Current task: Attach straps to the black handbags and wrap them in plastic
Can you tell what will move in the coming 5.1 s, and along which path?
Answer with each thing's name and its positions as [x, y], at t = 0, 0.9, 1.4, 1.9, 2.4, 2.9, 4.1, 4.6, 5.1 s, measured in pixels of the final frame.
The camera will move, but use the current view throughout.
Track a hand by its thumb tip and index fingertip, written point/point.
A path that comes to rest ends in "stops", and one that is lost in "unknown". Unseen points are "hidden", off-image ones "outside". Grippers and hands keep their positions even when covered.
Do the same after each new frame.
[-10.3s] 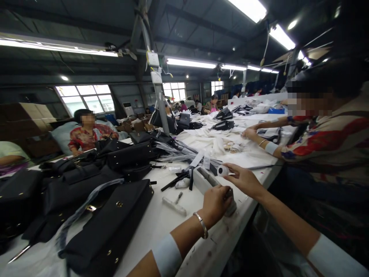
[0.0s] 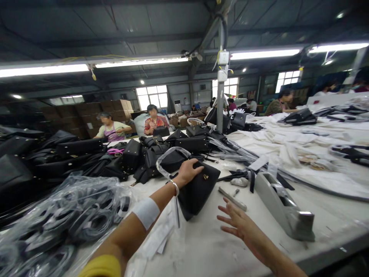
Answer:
black handbag with plastic-wrapped handle: [196, 189] [211, 218] [216, 217] [220, 217] [219, 217] [223, 219] [217, 203] [221, 211] [224, 218]
left hand: [203, 169]/[200, 167] [234, 258]/[233, 258] [206, 234]/[207, 229] [191, 213]/[197, 204] [245, 254]/[235, 227] [213, 220]/[216, 213] [225, 215]/[227, 209] [172, 191]/[174, 190] [176, 184]/[175, 182]
right hand: [229, 202]/[224, 199] [235, 198]/[240, 183] [257, 202]/[256, 207] [260, 204]/[254, 201] [257, 208]/[251, 202] [264, 213]/[255, 204] [222, 237]/[222, 230] unknown

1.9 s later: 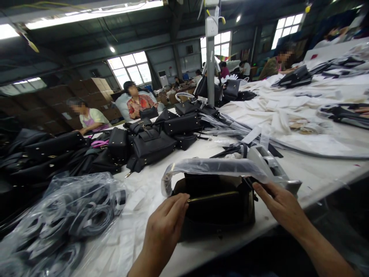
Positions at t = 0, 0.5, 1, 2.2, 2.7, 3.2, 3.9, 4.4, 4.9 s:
black handbag with plastic-wrapped handle: [214, 202] [213, 201] [217, 204] [211, 191] [214, 196] [218, 201] [216, 203] stops
left hand: [184, 208]/[189, 198] [240, 242]/[229, 214] [206, 213]/[210, 206] [218, 209]/[221, 201] [166, 178]/[168, 177] [169, 170]/[169, 168] [171, 187]/[174, 174] [212, 235]/[208, 232] [205, 241]/[208, 247]
right hand: [253, 184]/[247, 179] [250, 187]/[244, 180] [256, 190]/[247, 182] [217, 225]/[216, 215] unknown

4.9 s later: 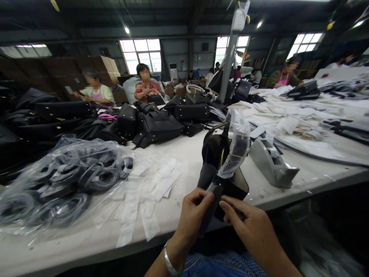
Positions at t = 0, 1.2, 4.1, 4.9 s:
black handbag with plastic-wrapped handle: [224, 171] [219, 172] [220, 178] [224, 174]
left hand: [214, 195]/[214, 202] [213, 215]/[221, 207] [214, 208]/[212, 206] [214, 215]/[217, 217]
right hand: [221, 203]/[219, 199] [216, 198]/[216, 209] [282, 190]/[280, 190] [216, 208]/[215, 214]

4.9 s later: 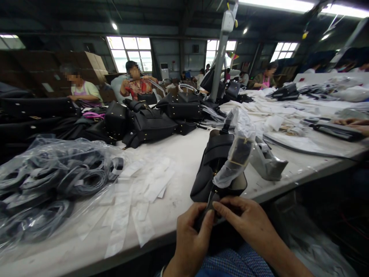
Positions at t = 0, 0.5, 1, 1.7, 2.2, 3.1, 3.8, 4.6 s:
black handbag with plastic-wrapped handle: [220, 169] [222, 170] [224, 170] [223, 167] [218, 174] [203, 169] [209, 154] [208, 156]
left hand: [213, 212]/[216, 213] [211, 204]/[215, 228] [215, 206]/[219, 234] [224, 214]/[224, 237] [220, 211]/[223, 224] [219, 189]/[230, 201] [196, 183]/[192, 172] [195, 184]/[200, 192]
right hand: [214, 204]/[213, 210] [217, 212]/[211, 210] [213, 211]/[206, 216] [216, 196]/[204, 210] [260, 156]/[243, 146] [208, 86]/[210, 97] unknown

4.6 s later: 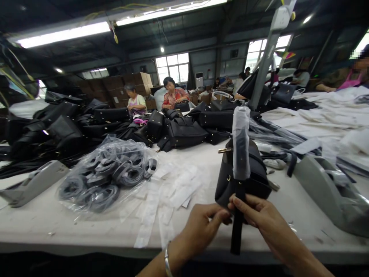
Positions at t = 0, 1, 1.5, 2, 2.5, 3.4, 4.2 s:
black handbag with plastic-wrapped handle: [242, 175] [259, 183] [259, 185] [260, 186] [262, 187] [258, 184] [254, 177]
clear plastic strap sleeve: hidden [197, 148] [213, 213] [202, 261] [204, 263] [237, 228] [254, 215]
left hand: [223, 204]/[229, 215] [199, 149]/[199, 145] [223, 213]/[215, 211] [217, 249]/[216, 244] [216, 248]/[214, 233] [247, 210]/[244, 210] [254, 206]/[250, 206]
right hand: [231, 196]/[228, 205] [258, 209]/[248, 211] [259, 211]/[250, 209] [258, 203]/[251, 200] [261, 201]/[255, 198] [256, 201]/[242, 197] [259, 201]/[255, 211]

